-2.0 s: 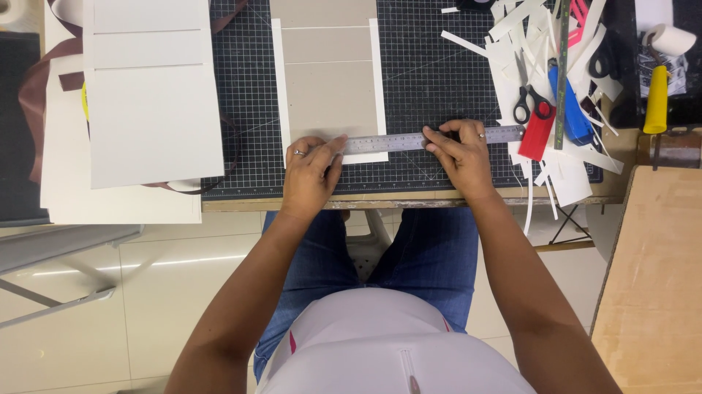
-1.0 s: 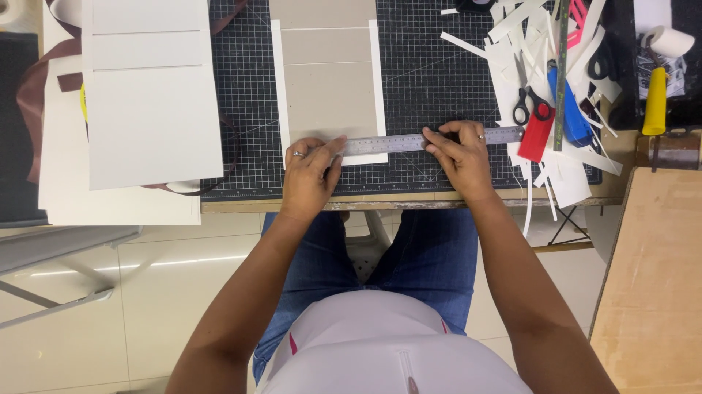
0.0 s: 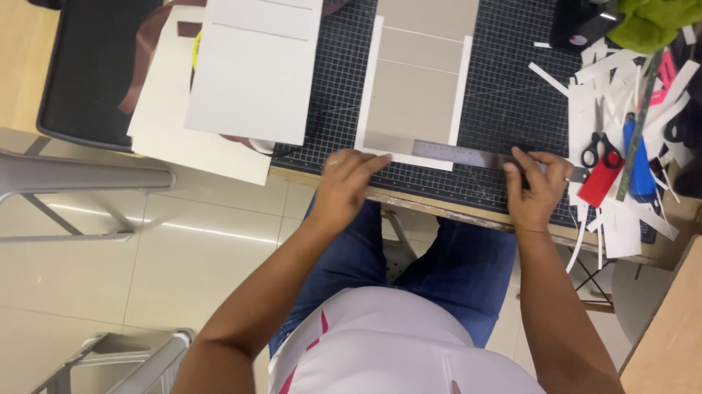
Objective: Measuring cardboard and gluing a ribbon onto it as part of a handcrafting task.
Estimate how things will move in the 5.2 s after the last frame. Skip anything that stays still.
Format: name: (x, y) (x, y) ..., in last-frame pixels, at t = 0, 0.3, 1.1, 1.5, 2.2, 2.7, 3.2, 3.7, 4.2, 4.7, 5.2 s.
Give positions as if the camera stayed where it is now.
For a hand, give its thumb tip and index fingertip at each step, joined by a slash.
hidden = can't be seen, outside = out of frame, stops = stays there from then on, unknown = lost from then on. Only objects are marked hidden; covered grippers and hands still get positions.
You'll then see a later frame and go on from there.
long brown ribbon: (238, 140) (247, 144) (144, 209) (75, 165) (247, 68) stops
short brown ribbon: (146, 44) (146, 44) (146, 44) (146, 44) (131, 94) outside (450, 135) (510, 207) (500, 218) (491, 223) (500, 223)
left hand: (372, 173)/(388, 159) (278, 162)/(271, 151) (74, 259)/(80, 249) outside outside outside (424, 247)/(444, 248) (462, 233)/(479, 210) (539, 216)/(544, 215) (525, 232)/(532, 228) (534, 236)/(541, 232)
right hand: (510, 162)/(515, 149) (488, 167)/(487, 156) (401, 205)/(398, 193) (393, 205)/(388, 195) (391, 203)/(387, 192) (401, 192)/(396, 184) (515, 195)/(424, 180) (502, 234)/(492, 225) (513, 245)/(521, 229) outside outside

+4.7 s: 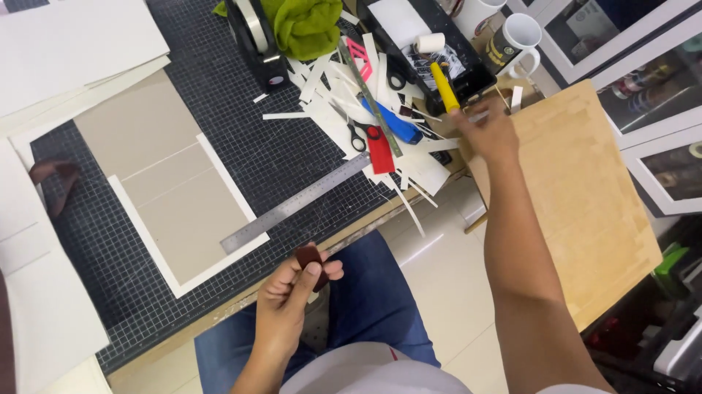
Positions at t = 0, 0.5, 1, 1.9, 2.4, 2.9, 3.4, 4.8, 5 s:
short brown ribbon: (311, 264) (324, 251) (313, 247) (301, 248) (254, 251) (249, 273) (253, 275) stops
long thin glue brush: hidden (489, 62) (434, 17) (454, 36) (416, 209) (339, 266) (334, 268) (347, 241) (347, 254)
left hand: (314, 267)/(326, 253) (330, 258)/(340, 245) (318, 254)/(329, 242) (305, 258)/(312, 243) (255, 264)/(254, 239) (255, 283)/(246, 256) (255, 283)/(253, 262) (254, 279)/(261, 260) (255, 279)/(261, 260)
right hand: (452, 111)/(474, 113) (485, 55)/(481, 56) (425, 14)/(425, 25) (440, 35)/(443, 49) (401, 199)/(391, 210) (302, 271)/(292, 267) (303, 276)/(291, 272) (321, 246)/(308, 245) (320, 263)/(307, 260)

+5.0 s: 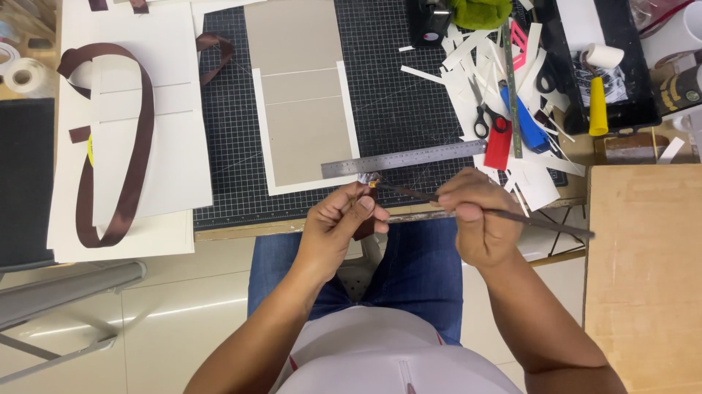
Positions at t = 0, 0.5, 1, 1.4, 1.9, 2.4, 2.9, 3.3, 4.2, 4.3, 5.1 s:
short brown ribbon: (366, 197) (369, 195) (367, 196) (368, 194) (374, 195) (379, 189) (378, 194) (376, 189) (346, 254) (329, 239) (320, 207)
long thin glue brush: (485, 210) (481, 205) (480, 205) (492, 190) (500, 192) (595, 162) (633, 100) (588, 126) stops
left hand: (369, 201)/(377, 188) (370, 202)/(374, 184) (371, 203)/(376, 184) (369, 202)/(375, 183) (375, 201)/(384, 190) (381, 198)/(387, 188) (378, 208)/(373, 174) (373, 202)/(357, 159) (346, 270)/(312, 196) (311, 233)/(275, 191) (308, 203)/(294, 171)
right hand: (464, 205)/(441, 200) (463, 199)/(438, 195) (465, 200)/(437, 194) (474, 183)/(451, 180) (483, 185)/(463, 185) (584, 147)/(556, 150) (624, 87)/(618, 86) (664, 102)/(686, 78) (341, 260)/(337, 249) (334, 232)/(334, 226) (325, 201)/(330, 204)

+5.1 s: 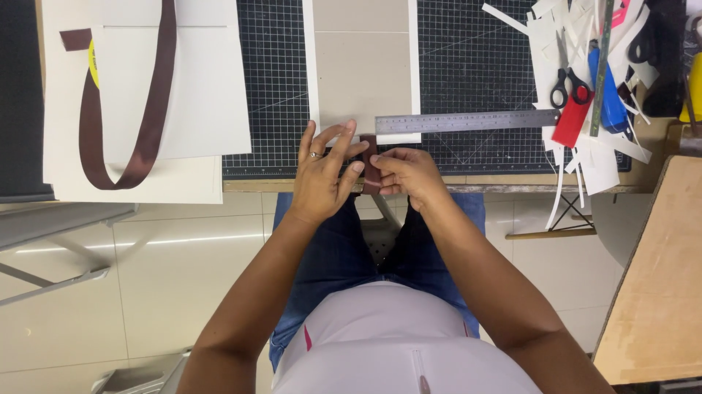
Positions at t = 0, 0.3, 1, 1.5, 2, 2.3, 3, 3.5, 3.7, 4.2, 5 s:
left hand: (363, 162)/(352, 122) (365, 161)/(356, 120) (367, 160)/(357, 119) (368, 160)/(358, 120) (368, 158)/(360, 119) (368, 158)/(362, 120) (366, 157)/(364, 120) (363, 157)/(361, 116) (363, 157)/(361, 117) (363, 157)/(358, 115) (367, 178)/(370, 144)
right hand: (372, 160)/(376, 163) (371, 160)/(374, 162) (370, 159)/(374, 161) (371, 159)/(373, 161) (369, 159)/(374, 161) (369, 159)/(374, 161) (388, 181)/(389, 169) (383, 193)/(387, 181) stops

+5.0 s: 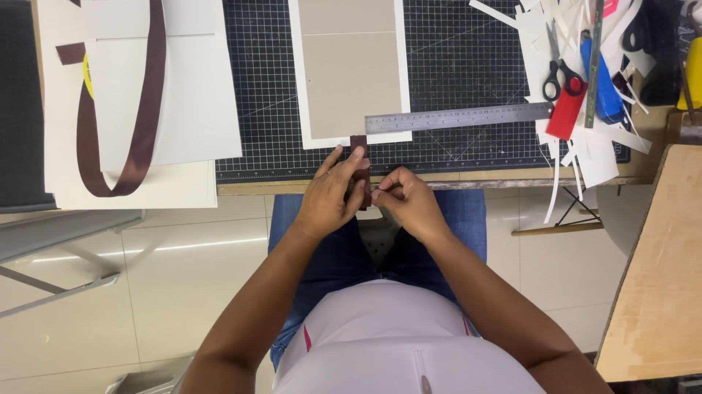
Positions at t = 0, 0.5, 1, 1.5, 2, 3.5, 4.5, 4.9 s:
piece of clear tape: hidden hidden hidden outside outside (367, 151) (367, 144) (361, 136)
left hand: (361, 181)/(362, 147) (358, 180)/(344, 148) (361, 185)/(340, 148) (362, 183)/(340, 145) (364, 186)/(340, 145) (368, 154)/(365, 97) (358, 146)/(331, 83) (347, 135)/(322, 82)
right hand: (373, 193)/(379, 187) (532, 20)/(557, 9) outside outside outside (388, 173)/(376, 156) (379, 141)/(379, 138) (373, 132)/(376, 130)

